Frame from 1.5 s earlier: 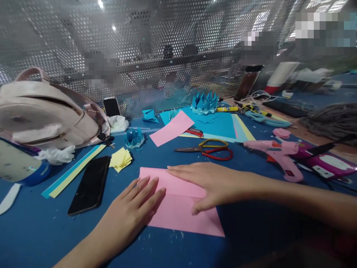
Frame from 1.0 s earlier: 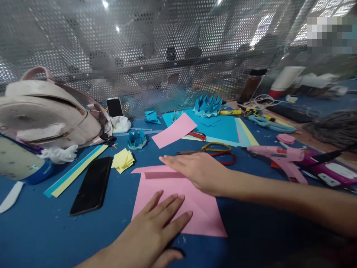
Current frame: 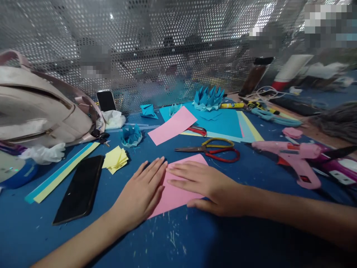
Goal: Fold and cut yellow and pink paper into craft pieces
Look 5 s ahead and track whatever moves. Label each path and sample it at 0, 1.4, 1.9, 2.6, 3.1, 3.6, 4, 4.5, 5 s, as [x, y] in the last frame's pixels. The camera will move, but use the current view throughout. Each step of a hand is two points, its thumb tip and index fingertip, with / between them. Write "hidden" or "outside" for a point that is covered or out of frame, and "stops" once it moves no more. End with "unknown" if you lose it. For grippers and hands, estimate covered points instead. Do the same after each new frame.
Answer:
left hand: [163, 185]/[169, 164] [160, 186]/[172, 166] [160, 186]/[172, 168] [159, 186]/[170, 169] [159, 185]/[172, 168] [158, 186]/[173, 171] [157, 185]/[176, 174] [165, 194]/[184, 187] [173, 206]/[186, 194]
right hand: [186, 207]/[168, 182] [183, 192]/[168, 169] [182, 193]/[168, 169] unknown

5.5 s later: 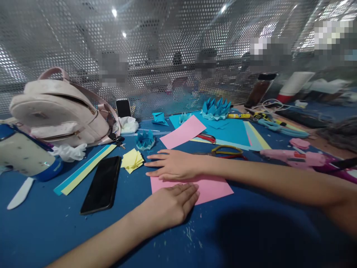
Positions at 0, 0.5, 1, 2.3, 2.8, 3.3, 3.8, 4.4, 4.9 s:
pink paper sheet: [191, 188] [191, 187] [191, 184] [200, 211] [208, 229] [209, 251] [204, 241] [201, 225] [197, 221]
left hand: [188, 203]/[199, 194] [189, 203]/[200, 193] [189, 204]/[201, 194] [171, 166]/[162, 158] [191, 158]/[173, 164] [211, 167]/[208, 176] [170, 163]/[168, 168] [184, 172]/[182, 173] [180, 171]/[178, 174]
right hand: [160, 180]/[148, 176] [181, 178]/[168, 171] [214, 171]/[199, 163] [213, 197]/[220, 191] [216, 166]/[193, 159] [202, 190]/[203, 164] [209, 172]/[213, 169] [188, 168]/[186, 171] [182, 171]/[183, 174]

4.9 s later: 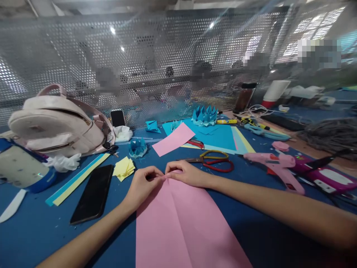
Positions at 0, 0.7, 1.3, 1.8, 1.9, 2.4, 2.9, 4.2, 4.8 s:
pink paper sheet: [178, 223] [179, 227] [181, 227] [173, 219] [171, 212] [169, 207] [169, 207] [169, 210] [171, 221]
left hand: [165, 176]/[164, 179] [164, 178]/[164, 181] [164, 182]/[158, 188] [155, 170]/[153, 173] [150, 166]/[148, 170] [144, 165]/[141, 169] [142, 164]/[141, 165] [145, 166]/[145, 172] [156, 181]/[152, 182]
right hand: [166, 175]/[168, 178] [167, 177]/[169, 179] [168, 174]/[173, 177] [170, 165]/[174, 166] [172, 162]/[178, 161] [173, 158]/[185, 158] [173, 156]/[183, 157] [174, 156]/[171, 161] [169, 164]/[168, 169]

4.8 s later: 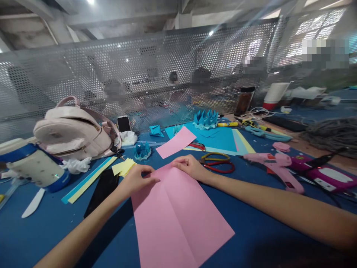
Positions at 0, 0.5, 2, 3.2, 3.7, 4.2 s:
pink paper sheet: [174, 214] [177, 216] [170, 195] [169, 190] [173, 198] [174, 201]
left hand: [159, 179]/[156, 180] [162, 180]/[157, 186] [146, 167]/[142, 171] [150, 170]/[150, 173] [149, 167]/[149, 171] [148, 168]/[148, 173]
right hand: [171, 164]/[171, 169] [171, 165]/[170, 171] [175, 159]/[174, 159] [176, 157]/[174, 157] [175, 158]/[175, 163] [175, 158]/[176, 163]

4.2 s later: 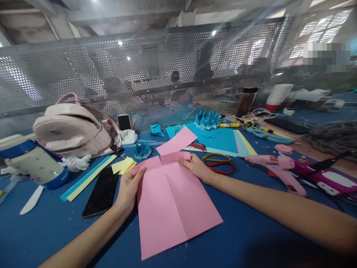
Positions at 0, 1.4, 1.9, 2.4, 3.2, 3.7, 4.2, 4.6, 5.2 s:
pink paper sheet: [174, 201] [169, 185] [166, 176] [166, 175] [164, 172] [162, 170] [162, 168] [160, 168] [158, 165]
left hand: [147, 168]/[148, 172] [150, 169]/[146, 168] [151, 169]/[147, 169] [151, 169]/[149, 169] [149, 168]/[147, 167] [148, 168]/[145, 167] [146, 167]/[145, 166] [152, 172]/[147, 165] [145, 165]/[144, 172]
right hand: [175, 158]/[176, 163] [175, 161]/[175, 159] [176, 158]/[176, 160] [176, 158]/[176, 158] [176, 158]/[175, 158] [175, 161]/[174, 158] [175, 159]/[175, 158] [173, 165]/[173, 157] [174, 159]/[180, 160]

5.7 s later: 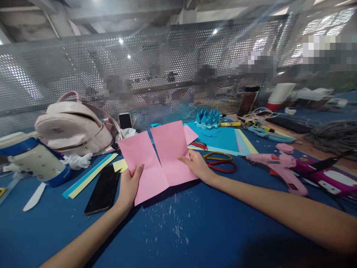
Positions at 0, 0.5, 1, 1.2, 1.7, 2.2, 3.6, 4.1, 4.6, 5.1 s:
pink paper sheet: [145, 168] [140, 166] [143, 166] [146, 164] [178, 197] [180, 195] [171, 185] stops
pink paper half-sheet: [174, 153] [177, 150] [182, 153] [183, 154] [180, 155] stops
left hand: [146, 164]/[145, 169] [142, 163]/[142, 169] [139, 163]/[141, 174] [137, 161]/[141, 175] [169, 232]/[174, 242] [160, 187]/[170, 175] [155, 193]/[168, 187] [155, 192]/[169, 186] [159, 193]/[171, 191] [158, 192]/[171, 190]
right hand: [176, 157]/[179, 157] [178, 154]/[178, 152] [182, 152]/[183, 143] [181, 150]/[179, 136] [191, 187]/[189, 188] [189, 181]/[174, 177] [189, 185]/[174, 181] [189, 186]/[174, 184] [191, 189]/[180, 191] [191, 191]/[180, 191]

